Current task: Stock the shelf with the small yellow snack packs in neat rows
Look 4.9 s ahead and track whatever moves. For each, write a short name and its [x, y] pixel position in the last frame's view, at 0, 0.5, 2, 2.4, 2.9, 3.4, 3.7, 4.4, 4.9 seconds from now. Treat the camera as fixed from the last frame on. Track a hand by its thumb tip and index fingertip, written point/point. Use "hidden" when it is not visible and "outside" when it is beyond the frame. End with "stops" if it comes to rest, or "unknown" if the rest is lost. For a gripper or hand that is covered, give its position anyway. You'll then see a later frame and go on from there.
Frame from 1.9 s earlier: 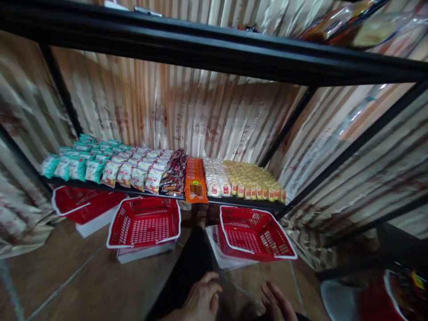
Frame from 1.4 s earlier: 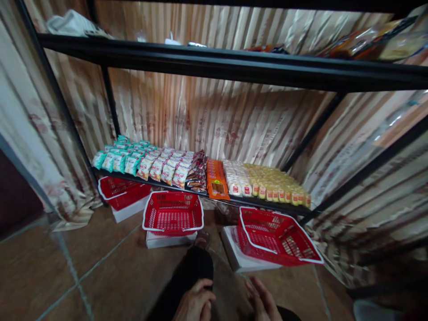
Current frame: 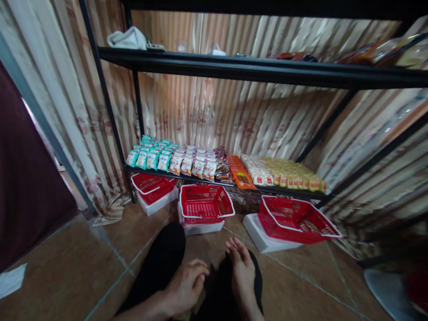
left hand: [201, 276]/[211, 278] [151, 229]/[155, 231] [179, 179]/[184, 180] [191, 177]/[195, 177] [198, 175]/[204, 172] [198, 174]/[203, 170] [198, 174]/[203, 169] [196, 178]/[202, 171] [177, 175]/[180, 169]
right hand: [232, 244]/[233, 239] [193, 195]/[195, 192] [211, 179]/[212, 173] [210, 177]/[210, 168] [210, 177]/[210, 168] [209, 177]/[209, 167] [209, 177]/[209, 167] [208, 177]/[208, 167] [187, 176]/[185, 166]

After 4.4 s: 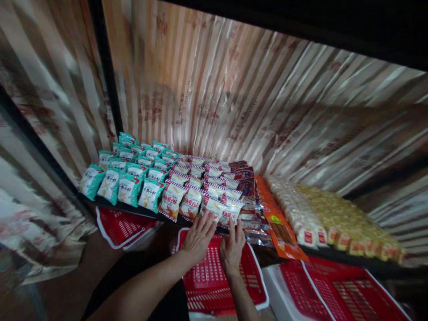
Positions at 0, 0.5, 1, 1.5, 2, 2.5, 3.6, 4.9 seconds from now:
left hand: [205, 237]/[217, 224] [170, 228]/[176, 213] [168, 226]/[176, 210] [146, 222]/[157, 206] [144, 219]/[154, 200] [120, 217]/[131, 201] [107, 175]/[124, 161] [65, 167]/[90, 157]
right hand: [227, 236]/[231, 220] [188, 233]/[186, 215] [185, 227]/[183, 210] [178, 220]/[173, 203] [172, 217]/[166, 199] [149, 219]/[140, 200] [147, 191]/[134, 173] unknown

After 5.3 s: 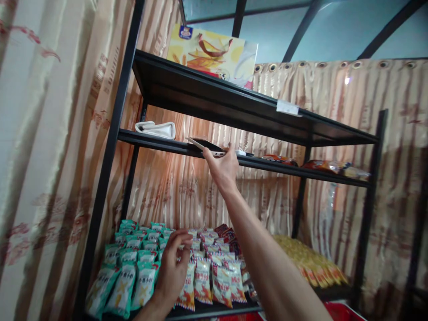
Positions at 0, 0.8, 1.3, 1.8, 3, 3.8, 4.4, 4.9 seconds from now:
smartphone in a light case: [207, 146] [199, 263] [183, 285] [178, 295] [175, 306] [175, 311] [176, 315] [176, 319]
left hand: [190, 246]/[193, 240] [193, 264]/[207, 255] [173, 277]/[193, 271] [168, 289]/[188, 280] [165, 293]/[183, 290] [164, 298]/[183, 290] [163, 302]/[183, 292] [164, 306]/[184, 296]
right hand: [206, 149]/[227, 141] [197, 298]/[228, 268] [210, 297]/[207, 271] [207, 309]/[200, 284] [206, 309]/[194, 295] unknown

